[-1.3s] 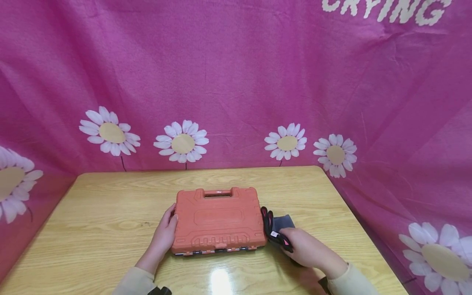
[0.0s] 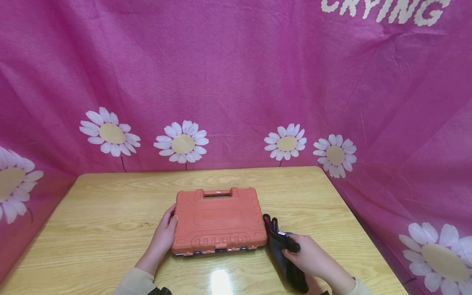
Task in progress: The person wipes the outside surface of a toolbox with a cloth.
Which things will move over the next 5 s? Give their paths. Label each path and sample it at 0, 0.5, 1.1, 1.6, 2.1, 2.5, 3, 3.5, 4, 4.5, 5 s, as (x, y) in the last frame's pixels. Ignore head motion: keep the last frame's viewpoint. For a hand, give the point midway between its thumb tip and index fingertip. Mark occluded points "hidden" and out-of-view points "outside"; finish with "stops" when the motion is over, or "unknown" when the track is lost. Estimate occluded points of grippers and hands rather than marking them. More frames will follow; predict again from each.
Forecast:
folded gray cloth with black trim: (282, 252) (276, 257) (262, 261) (249, 264) (236, 267) (227, 267) (218, 268) (211, 269) (202, 270) (194, 271) (189, 271)
right hand: (282, 246) (272, 252) (259, 249) (246, 254) (234, 257) (227, 259) (219, 261) (213, 263) (204, 264) (194, 265) (189, 265)

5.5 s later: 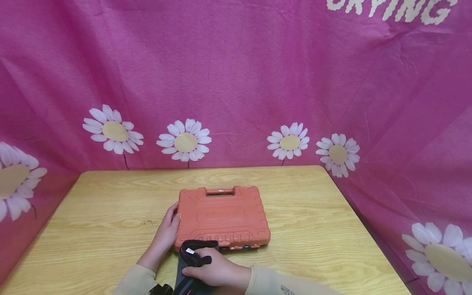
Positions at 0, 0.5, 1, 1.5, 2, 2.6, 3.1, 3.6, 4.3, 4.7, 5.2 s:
folded gray cloth with black trim: (190, 270) (194, 268) (201, 268) (210, 262) (235, 224) (263, 195) (281, 185) (290, 182) stops
right hand: (190, 264) (195, 267) (205, 265) (214, 250) (243, 208) (274, 183) (291, 174) (301, 170) (302, 175) stops

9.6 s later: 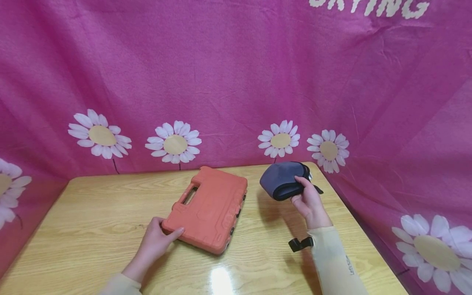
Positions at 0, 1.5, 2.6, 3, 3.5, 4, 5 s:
folded gray cloth with black trim: (284, 180) (283, 181) (283, 181) (282, 182) (281, 181) (281, 182) (280, 190)
left hand: (181, 222) (195, 231) (187, 216) (185, 207) (191, 204) stops
right hand: (296, 173) (295, 174) (294, 174) (294, 174) (293, 175) (292, 175) (286, 181)

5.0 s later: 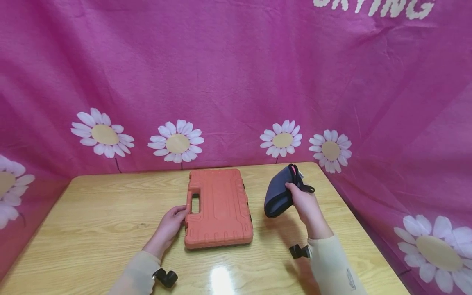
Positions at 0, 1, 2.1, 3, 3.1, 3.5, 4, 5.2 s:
folded gray cloth with black trim: (282, 190) (275, 233) (251, 245) (230, 250) (228, 250) (217, 251) (205, 252) (199, 252)
right hand: (289, 181) (278, 222) (252, 236) (230, 237) (228, 237) (218, 238) (205, 241) (202, 239)

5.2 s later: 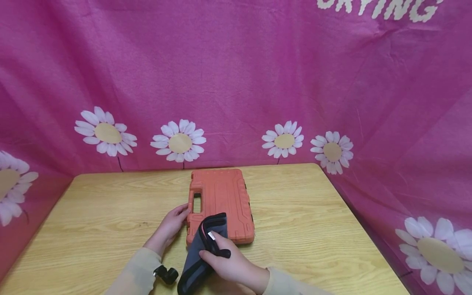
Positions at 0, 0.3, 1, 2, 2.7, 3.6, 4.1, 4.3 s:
folded gray cloth with black trim: (201, 252) (209, 245) (255, 195) (289, 179) stops
left hand: (196, 204) (196, 203) (195, 203) (194, 202) (195, 214) (200, 216) (201, 210) (203, 208)
right hand: (204, 239) (215, 224) (266, 181) (299, 171) stops

